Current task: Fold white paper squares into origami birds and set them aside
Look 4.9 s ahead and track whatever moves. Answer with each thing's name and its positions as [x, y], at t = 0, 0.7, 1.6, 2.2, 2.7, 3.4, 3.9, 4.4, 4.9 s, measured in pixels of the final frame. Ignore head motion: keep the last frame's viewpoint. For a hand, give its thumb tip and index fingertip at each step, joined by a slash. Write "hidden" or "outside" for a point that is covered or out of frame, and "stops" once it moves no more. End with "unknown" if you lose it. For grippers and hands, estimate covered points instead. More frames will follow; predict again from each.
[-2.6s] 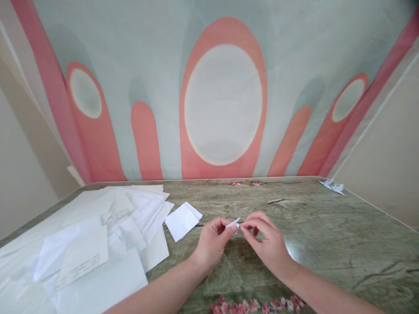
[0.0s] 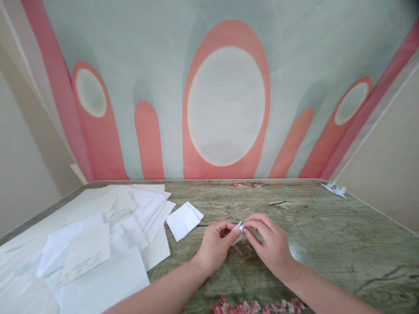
left hand: [242, 231]/[240, 236] [243, 231]/[245, 233] [242, 229]/[244, 236] [241, 230]/[243, 236] [240, 230]/[242, 234] [241, 229]/[240, 235] [241, 228]/[242, 233] [242, 231]/[233, 228] [240, 227]/[236, 232]
right hand: [248, 229]/[245, 228] [248, 229]/[243, 227] [249, 230]/[243, 230] [248, 232]/[243, 232] [247, 231]/[240, 231] [249, 232]/[243, 231] [245, 231]/[243, 238] [245, 229]/[244, 236] [245, 227]/[242, 231]

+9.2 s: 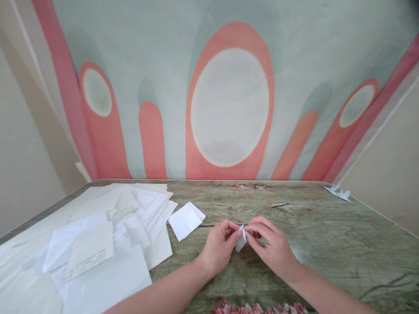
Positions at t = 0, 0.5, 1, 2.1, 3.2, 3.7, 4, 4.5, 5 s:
partly folded white origami bird: [241, 238] [238, 237] [239, 232] [240, 235] [244, 241] [241, 229] [243, 230] stops
left hand: [244, 232]/[240, 235] [247, 234]/[244, 233] [246, 233]/[245, 233] [243, 228]/[247, 227] [250, 237]/[248, 235] [243, 232]/[246, 231] stops

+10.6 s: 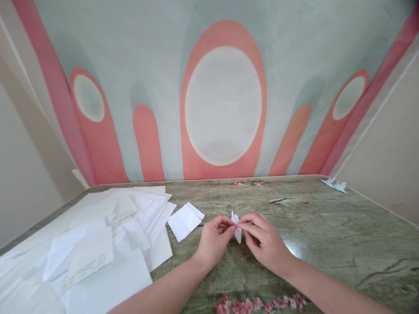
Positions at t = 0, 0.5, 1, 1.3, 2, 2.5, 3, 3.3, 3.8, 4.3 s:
left hand: [238, 228]/[234, 227] [230, 233]/[239, 230] [231, 242]/[233, 239] [226, 241]/[233, 240] [232, 240]/[229, 242] [233, 243]/[229, 243] [234, 236]/[235, 237] [233, 232]/[233, 234] [234, 234]/[232, 233] [236, 238]/[234, 238]
right hand: [249, 233]/[235, 227] [248, 234]/[233, 230] [243, 240]/[237, 238] [241, 243]/[236, 241] [243, 240]/[238, 239] [242, 241]/[238, 241] [240, 235]/[239, 240] [241, 232]/[240, 237] [239, 230]/[239, 236] [239, 239]/[238, 241]

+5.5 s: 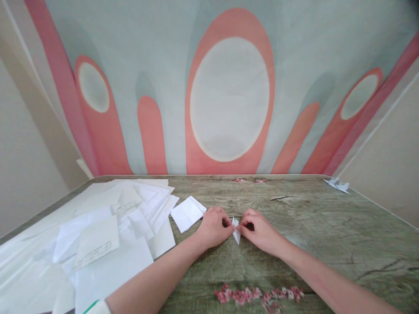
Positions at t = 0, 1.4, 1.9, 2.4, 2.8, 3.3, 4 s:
partly folded white origami bird: [236, 230] [239, 248] stops
left hand: [234, 226]/[230, 229] [242, 272]/[244, 260] [247, 275]/[243, 254] [245, 275]/[245, 253] [249, 281]/[245, 250] [244, 271]/[245, 254] [240, 259]/[243, 258]
right hand: [240, 227]/[243, 232] [247, 260]/[239, 254] [252, 258]/[239, 250] [248, 259]/[237, 250] [251, 259]/[239, 253] [259, 247]/[248, 243] [246, 243]/[247, 243]

